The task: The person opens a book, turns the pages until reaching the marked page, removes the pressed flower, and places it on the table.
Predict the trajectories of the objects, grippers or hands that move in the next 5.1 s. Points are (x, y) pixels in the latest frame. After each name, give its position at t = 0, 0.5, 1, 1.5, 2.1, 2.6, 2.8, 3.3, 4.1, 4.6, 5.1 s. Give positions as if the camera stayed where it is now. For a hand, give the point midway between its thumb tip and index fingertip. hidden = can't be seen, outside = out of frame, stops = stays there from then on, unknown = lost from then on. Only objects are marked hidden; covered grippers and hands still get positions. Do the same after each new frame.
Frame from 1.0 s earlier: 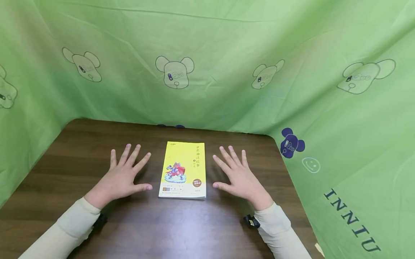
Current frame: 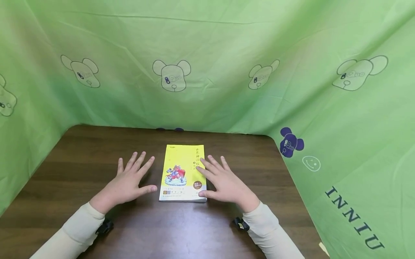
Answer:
yellow paperback book: (184, 172) (184, 172) (184, 172) (184, 172) (184, 172) (184, 172) (182, 170) (179, 171) (165, 171) stops
left hand: (166, 172) (173, 175) (182, 180) (190, 187) (193, 189) (187, 178) (181, 169) (171, 170) (163, 181) (169, 184) (176, 187)
right hand: (209, 180) (204, 186) (206, 192) (207, 193) (207, 190) (207, 169) (207, 176) (206, 193) (206, 194) (211, 197) (210, 188)

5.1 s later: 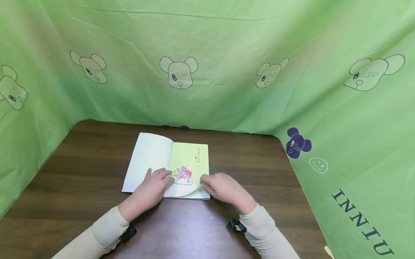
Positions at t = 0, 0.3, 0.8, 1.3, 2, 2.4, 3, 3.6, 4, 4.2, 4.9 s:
left hand: (181, 184) (187, 190) (186, 188) (176, 167) (178, 179) (174, 181) (182, 185) (182, 186) (180, 172) (178, 170) (178, 175)
right hand: (214, 186) (211, 181) (209, 175) (212, 181) (209, 192) (211, 192) (216, 187) (212, 177) (215, 166) (211, 174) (208, 194)

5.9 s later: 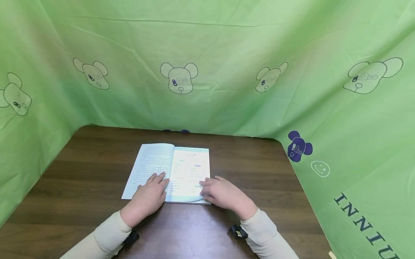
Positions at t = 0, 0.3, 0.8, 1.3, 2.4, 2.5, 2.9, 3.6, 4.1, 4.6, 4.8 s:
left hand: (178, 186) (181, 187) (184, 191) (182, 187) (178, 178) (177, 178) (178, 184) (178, 188) (185, 191) (184, 192) (183, 188)
right hand: (214, 197) (217, 192) (213, 183) (213, 174) (211, 196) unknown

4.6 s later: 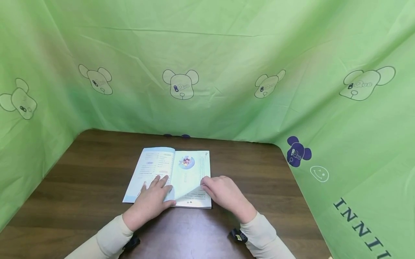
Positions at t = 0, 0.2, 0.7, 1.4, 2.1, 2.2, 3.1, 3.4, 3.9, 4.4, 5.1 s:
left hand: (185, 196) (184, 192) (178, 176) (180, 186) (179, 191) (181, 192) (184, 195) (181, 189) (177, 174) (179, 178) (176, 189)
right hand: (213, 187) (213, 181) (210, 196) (211, 202) (216, 200) (215, 197) (212, 187) (213, 175) (211, 197) (212, 203) (213, 202)

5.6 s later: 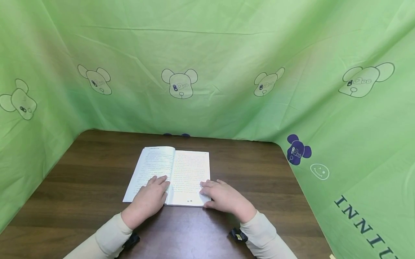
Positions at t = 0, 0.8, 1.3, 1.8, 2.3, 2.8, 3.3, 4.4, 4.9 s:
left hand: (178, 188) (183, 192) (185, 194) (184, 192) (179, 178) (179, 178) (179, 182) (182, 191) (185, 193)
right hand: (214, 200) (216, 189) (213, 185) (212, 183) (212, 179) (210, 196) (212, 200) (215, 201) (218, 195)

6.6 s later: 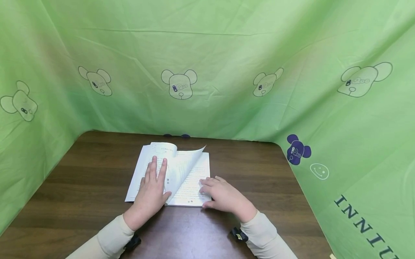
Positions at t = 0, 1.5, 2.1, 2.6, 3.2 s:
left hand: (179, 177) (178, 190) (181, 191) (182, 190) (184, 193)
right hand: (214, 200) (214, 201) (220, 202) (217, 192) (213, 185)

